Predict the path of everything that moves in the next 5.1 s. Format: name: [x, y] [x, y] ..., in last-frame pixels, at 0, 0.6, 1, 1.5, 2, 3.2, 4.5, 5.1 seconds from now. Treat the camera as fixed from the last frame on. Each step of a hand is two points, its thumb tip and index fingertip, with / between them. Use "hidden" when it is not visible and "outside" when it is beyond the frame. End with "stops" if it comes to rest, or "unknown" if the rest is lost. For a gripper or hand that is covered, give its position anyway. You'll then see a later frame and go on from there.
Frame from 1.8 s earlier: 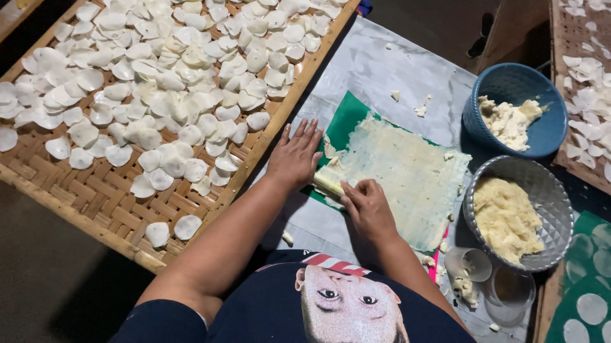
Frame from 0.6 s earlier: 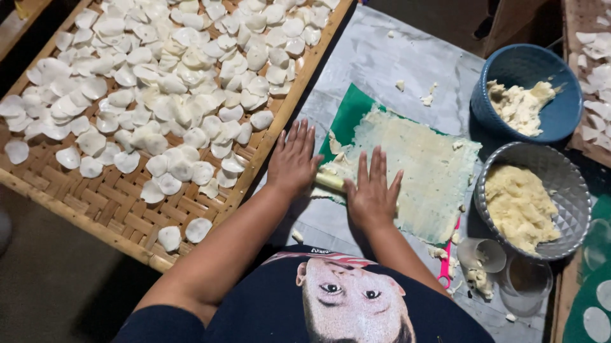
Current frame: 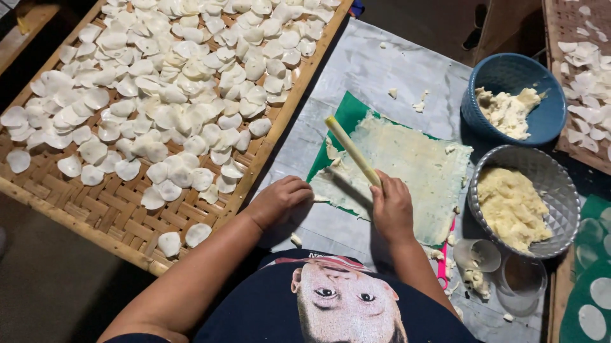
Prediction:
pale yellow rolling pin: [361, 162] [347, 181] [342, 189] [346, 185] [351, 182] [348, 185] stops
left hand: [308, 200]/[316, 195] [292, 181]/[299, 169] [319, 156]/[318, 135] [324, 144]/[314, 119] [329, 140]/[320, 116] [323, 151]/[323, 124] [323, 165]/[323, 136] [319, 173]/[318, 144]
right hand: [370, 187]/[374, 170] [361, 200]/[360, 181] [347, 196]/[348, 180] [350, 167]/[364, 150] [357, 161]/[370, 143] [350, 196]/[353, 181] [359, 185]/[378, 168] [357, 190]/[375, 172]

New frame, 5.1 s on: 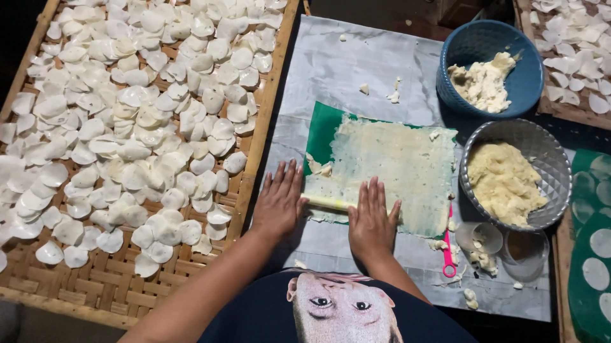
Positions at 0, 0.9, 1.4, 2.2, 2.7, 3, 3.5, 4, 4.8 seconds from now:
pale yellow rolling pin: [341, 206] [343, 203] [348, 194] [345, 214] [344, 203] [345, 208] [344, 215] [344, 213] [346, 191]
left hand: [307, 198]/[300, 167] [316, 188]/[307, 158] [313, 161]/[300, 136] [313, 187]/[301, 156] [308, 181]/[302, 153] [313, 186]/[309, 157] [308, 192]/[303, 163] [308, 190]/[301, 161] [317, 176]/[310, 144]
right hand: [350, 206]/[364, 184] [348, 195]/[366, 174] [346, 202]/[349, 185] [346, 224]/[346, 201] [347, 210]/[343, 194] [349, 215]/[346, 200] [346, 223]/[342, 208] [345, 220]/[342, 205] [345, 187]/[363, 163]

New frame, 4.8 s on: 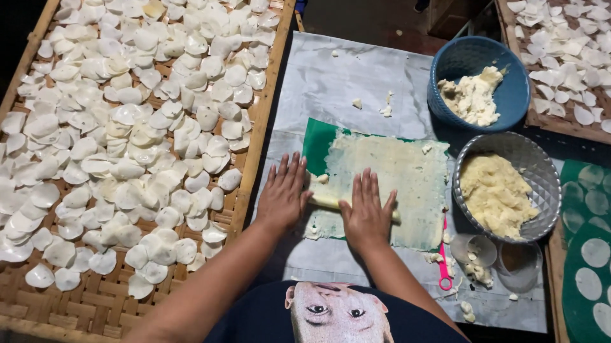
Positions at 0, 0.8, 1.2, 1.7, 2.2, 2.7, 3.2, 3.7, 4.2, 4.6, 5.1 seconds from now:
pale yellow rolling pin: [342, 205] [344, 188] [337, 199] [331, 236] [351, 225] [344, 251] [357, 253] [356, 255] [351, 254] stops
blue plastic bowl: [479, 84] [479, 84] [479, 84] [479, 84] [479, 84] [479, 84] [479, 84] [479, 84] [478, 95] [475, 102] [478, 93]
left hand: [313, 191]/[304, 159] [320, 156]/[305, 130] [309, 184]/[297, 155] [303, 248]/[297, 214] [329, 195]/[318, 161] [323, 247]/[319, 216] [327, 244]/[324, 215] [327, 246]/[325, 217] [318, 242]/[324, 221] [428, 148]/[444, 98] [450, 146]/[458, 88]
right hand: [340, 201]/[357, 176] [344, 166]/[364, 143] [334, 186]/[353, 164] [347, 259]/[346, 233] [360, 231]/[359, 214] [361, 260]/[360, 246] [470, 114]/[472, 109] [446, 102]/[450, 99] [439, 117]/[446, 104] [438, 117]/[438, 108] [454, 113]/[448, 109]

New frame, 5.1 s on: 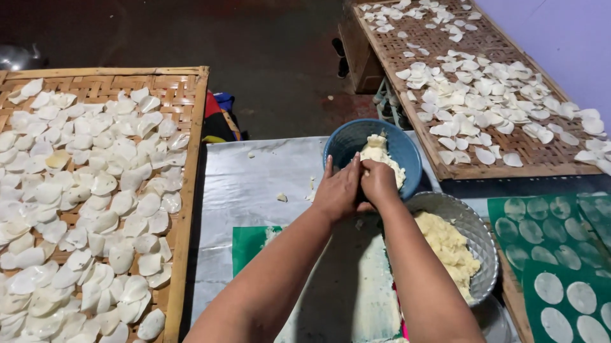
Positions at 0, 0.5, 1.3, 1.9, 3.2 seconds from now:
small piece of white dough: hidden [383, 174] [434, 172] [324, 279] [249, 285]
left hand: [369, 209]/[357, 154] [376, 209]/[361, 166] [388, 207]/[361, 172] [318, 291]/[323, 272] [231, 292]/[232, 270]
right hand: [366, 174]/[360, 170] [381, 159]/[387, 152] [430, 172]/[432, 159] [324, 281]/[326, 272] outside/[305, 335]

